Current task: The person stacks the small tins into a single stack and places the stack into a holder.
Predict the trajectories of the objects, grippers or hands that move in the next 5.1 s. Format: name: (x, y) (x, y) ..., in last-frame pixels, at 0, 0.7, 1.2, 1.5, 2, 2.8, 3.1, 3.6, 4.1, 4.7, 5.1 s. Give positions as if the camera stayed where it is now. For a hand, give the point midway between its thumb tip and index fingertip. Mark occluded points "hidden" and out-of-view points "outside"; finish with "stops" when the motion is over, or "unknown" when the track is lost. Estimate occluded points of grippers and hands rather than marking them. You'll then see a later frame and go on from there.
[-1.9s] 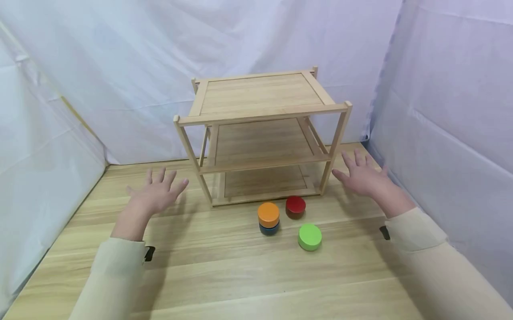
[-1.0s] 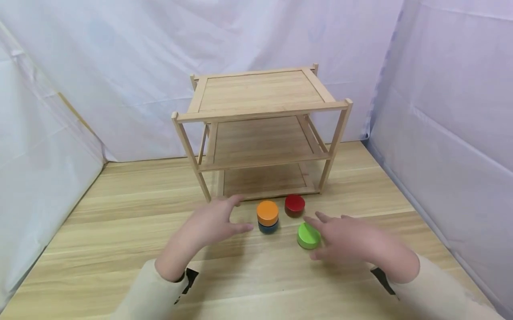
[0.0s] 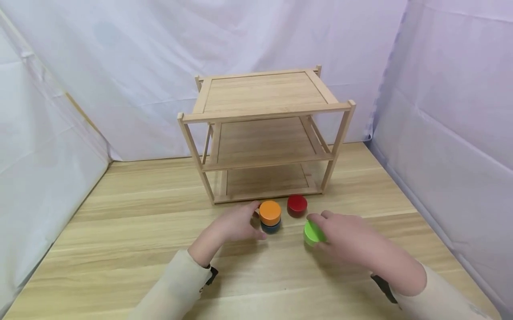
green round tin: (313, 233) (295, 199) (286, 196) (275, 197) (269, 202) stops
right hand: (311, 235) (292, 201) (286, 199) (275, 201) (269, 205) (271, 203) (279, 195) (297, 190) (304, 202) (303, 206) (296, 209)

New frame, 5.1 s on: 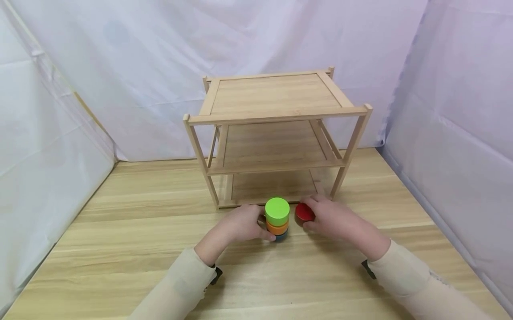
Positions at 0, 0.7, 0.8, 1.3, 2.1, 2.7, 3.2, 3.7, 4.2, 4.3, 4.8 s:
red round tin: (305, 213) (307, 200) (306, 198) (292, 188) (278, 199) stops
right hand: (305, 216) (306, 203) (304, 200) (289, 191) (275, 201) (275, 201) (276, 202) (282, 202) (283, 211) (281, 217) (280, 233)

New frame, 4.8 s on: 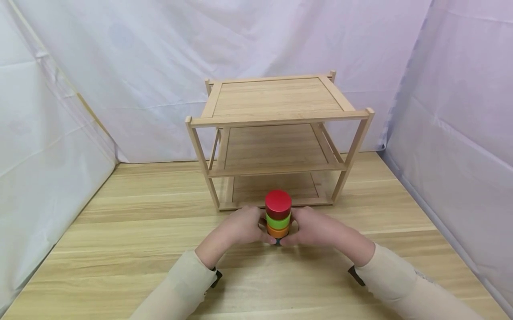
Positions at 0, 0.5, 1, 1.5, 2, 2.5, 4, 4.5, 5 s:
green round tin: (278, 223) (278, 223) (278, 224) (277, 225) (276, 226) (276, 228) (277, 230) stops

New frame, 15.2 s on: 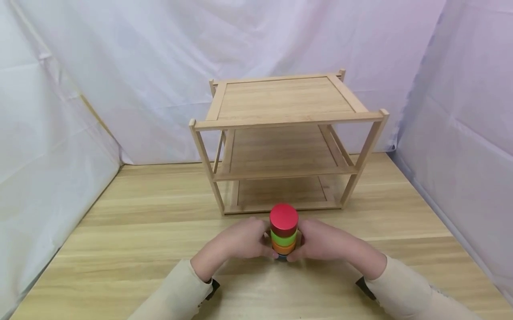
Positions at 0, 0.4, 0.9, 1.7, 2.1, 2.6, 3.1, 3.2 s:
green round tin: (284, 239) (284, 241) (285, 236) (292, 231) (292, 217) (290, 202) (290, 183) (289, 179)
red round tin: (284, 220) (284, 222) (287, 215) (294, 208) (293, 193) (289, 176) (289, 156) (288, 150)
orange round tin: (283, 250) (284, 251) (283, 247) (291, 245) (292, 234) (290, 220) (291, 204) (290, 200)
dark blue round tin: (282, 258) (283, 260) (282, 255) (292, 257) (292, 246) (291, 236) (293, 221) (293, 217)
left hand: (279, 249) (280, 255) (280, 249) (288, 251) (289, 240) (288, 229) (290, 215) (289, 211)
right hand: (284, 249) (284, 252) (284, 249) (295, 249) (296, 240) (294, 228) (299, 212) (299, 208)

